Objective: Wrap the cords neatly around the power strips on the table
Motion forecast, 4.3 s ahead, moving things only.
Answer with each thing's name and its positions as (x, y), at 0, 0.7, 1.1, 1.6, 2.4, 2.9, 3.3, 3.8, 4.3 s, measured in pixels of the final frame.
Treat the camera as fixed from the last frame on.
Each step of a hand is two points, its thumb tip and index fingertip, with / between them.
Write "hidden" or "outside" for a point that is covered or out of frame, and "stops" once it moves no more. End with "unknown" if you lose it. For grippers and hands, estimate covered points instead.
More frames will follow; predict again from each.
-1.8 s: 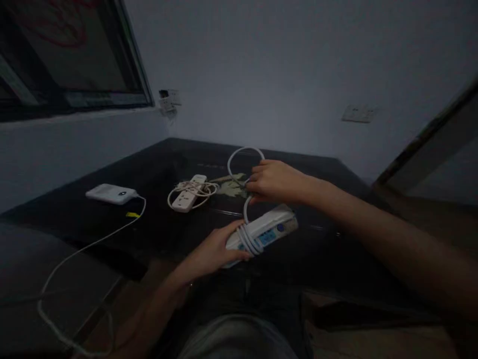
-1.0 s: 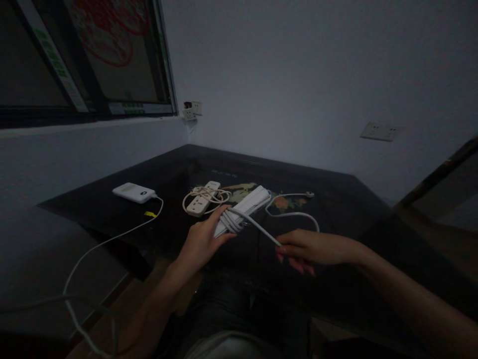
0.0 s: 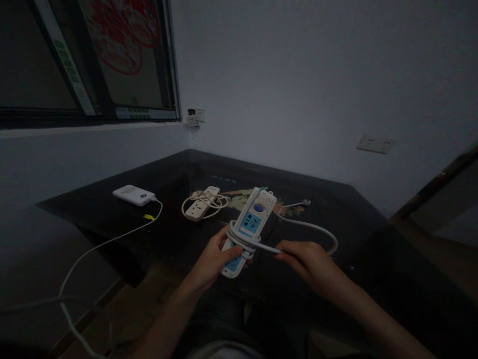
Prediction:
white power strip with blue sockets and cord: (248, 231) (251, 244) (253, 256) (248, 258) (239, 242) (222, 239) (217, 238) (195, 213) (167, 187)
left hand: (245, 247)/(243, 231) (238, 254)/(253, 251) (249, 274)/(259, 256) (242, 243)/(260, 260) (233, 235)/(244, 242) (219, 234)/(231, 235) (212, 229)/(224, 231) (187, 205)/(202, 202) (152, 185)/(173, 182)
right hand: (278, 253)/(279, 263) (274, 258)/(271, 265) (273, 260)/(270, 267) (271, 268)/(265, 272) (324, 243)/(309, 242) (288, 210)/(284, 213) (307, 168)/(308, 169) (392, 152)/(391, 164) (418, 190)/(409, 193)

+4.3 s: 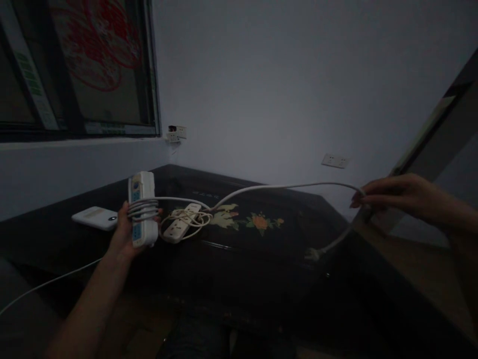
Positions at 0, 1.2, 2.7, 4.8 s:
white power strip with blue sockets and cord: (143, 209) (110, 207) (237, 233) (263, 284)
left hand: (125, 207)/(150, 202) (91, 207)/(123, 200) (225, 223)/(243, 228) (262, 305)/(255, 275)
right hand: (358, 201)/(355, 204) (303, 206)/(304, 210) (269, 214)/(265, 213) (250, 246)/(254, 248)

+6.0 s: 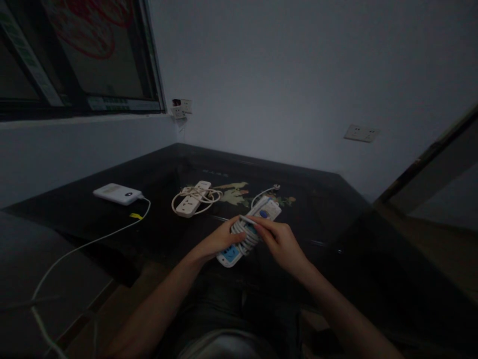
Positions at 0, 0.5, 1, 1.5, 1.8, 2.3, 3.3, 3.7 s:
white power strip with blue sockets and cord: (249, 231) (250, 229) (241, 226) (243, 230) (239, 232) (218, 224) (226, 210) (227, 213)
left hand: (249, 235)/(251, 223) (255, 238)/(250, 220) (245, 227)/(245, 225) (237, 228)/(252, 229) (223, 231)/(251, 238) (193, 230)/(236, 230) (204, 197)/(234, 202) (210, 197)/(236, 205)
right hand: (255, 226)/(242, 216) (254, 237)/(241, 228) (272, 234)/(271, 247) (276, 244)/(273, 254) (274, 258)/(271, 264) (290, 233)/(288, 239) stops

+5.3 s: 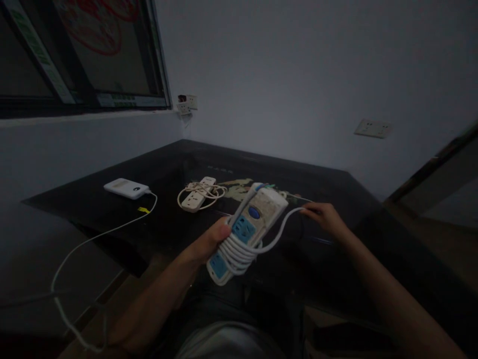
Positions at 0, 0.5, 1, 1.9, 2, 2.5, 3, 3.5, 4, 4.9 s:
white power strip with blue sockets and cord: (245, 235) (251, 252) (246, 250) (272, 260) (271, 249) (252, 216) (246, 197) (243, 213) (243, 202) (252, 223)
left hand: (228, 225)/(254, 232) (228, 243)/(260, 249) unknown
right hand: (300, 210)/(301, 215) (289, 198)/(288, 200) (288, 224)/(287, 228) unknown

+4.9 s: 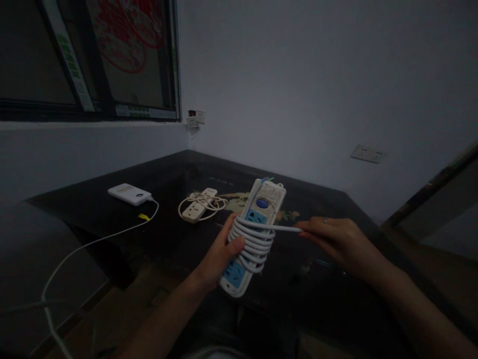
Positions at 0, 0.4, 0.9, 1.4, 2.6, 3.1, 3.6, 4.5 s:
white power strip with blue sockets and cord: (252, 237) (250, 236) (249, 236) (253, 237) (254, 287) (285, 297) (257, 244) (243, 235)
left hand: (244, 237)/(250, 218) (238, 230)/(256, 228) (235, 228)/(258, 231) (244, 238)/(246, 216) unknown
right hand: (304, 231)/(292, 231) (302, 244)/(289, 239) (296, 251)/(287, 247) (306, 251)/(291, 247) (304, 215)/(305, 220) (270, 198)/(274, 195) (269, 237)/(277, 248) (292, 248)/(294, 253)

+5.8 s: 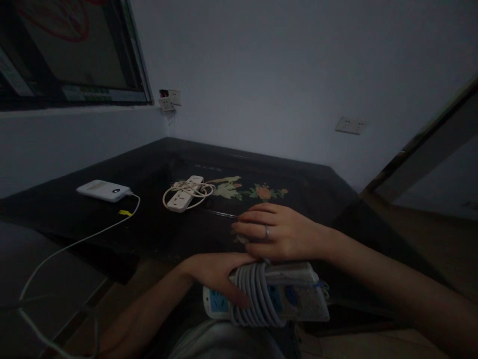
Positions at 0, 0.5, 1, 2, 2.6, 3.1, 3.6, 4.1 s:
white power strip with blue sockets and cord: (264, 293) (257, 265) (252, 243) (252, 232) (252, 238) (254, 237) (253, 230) (255, 229)
left hand: (247, 316)/(274, 268) (260, 285)/(270, 248) (256, 259)/(260, 227) (258, 237)/(251, 212) (258, 235)/(255, 220) (258, 234)/(254, 220) (259, 236)/(250, 211) (260, 238)/(249, 213)
right hand: (251, 252)/(248, 247) (263, 257)/(248, 235) (250, 248)/(235, 239) (275, 221)/(266, 212) (274, 218)/(263, 213) (272, 224)/(262, 216) (271, 228)/(264, 217) (268, 227)/(260, 216)

